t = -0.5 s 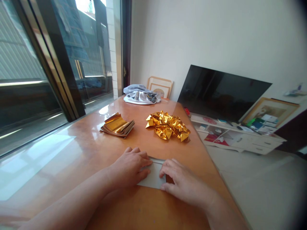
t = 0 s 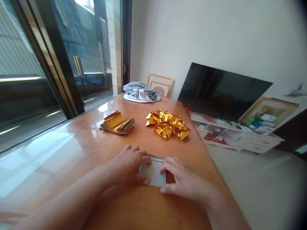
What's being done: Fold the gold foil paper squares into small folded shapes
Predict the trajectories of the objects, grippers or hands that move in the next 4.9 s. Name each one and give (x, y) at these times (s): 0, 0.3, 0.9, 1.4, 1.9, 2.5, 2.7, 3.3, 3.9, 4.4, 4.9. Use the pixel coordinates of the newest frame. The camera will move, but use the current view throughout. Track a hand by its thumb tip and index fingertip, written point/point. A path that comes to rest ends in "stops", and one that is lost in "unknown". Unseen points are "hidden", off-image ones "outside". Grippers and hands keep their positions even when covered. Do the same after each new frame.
gold foil paper square with white backing: (153, 172) (153, 172) (154, 171) (154, 162) (158, 162) stops
left hand: (148, 185)/(152, 167) (149, 189)/(151, 167) (150, 182)/(151, 166) (154, 187)/(152, 166) (155, 160)/(148, 169) (153, 160)/(152, 160) (154, 159)/(152, 161) stops
right hand: (164, 191)/(163, 178) (165, 187)/(163, 178) (163, 186)/(163, 175) (164, 171)/(159, 171) (168, 166)/(167, 168) (167, 160)/(170, 164) (168, 161)/(168, 164) (158, 180)/(158, 167) (157, 180)/(159, 162) (171, 160)/(165, 157) (166, 160)/(163, 162)

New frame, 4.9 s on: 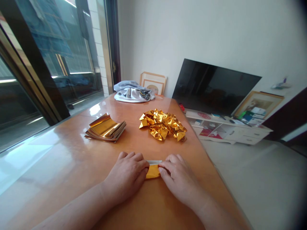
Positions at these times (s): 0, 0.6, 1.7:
left hand: (148, 168)/(147, 173) (140, 169)/(144, 165) (150, 178)/(151, 180)

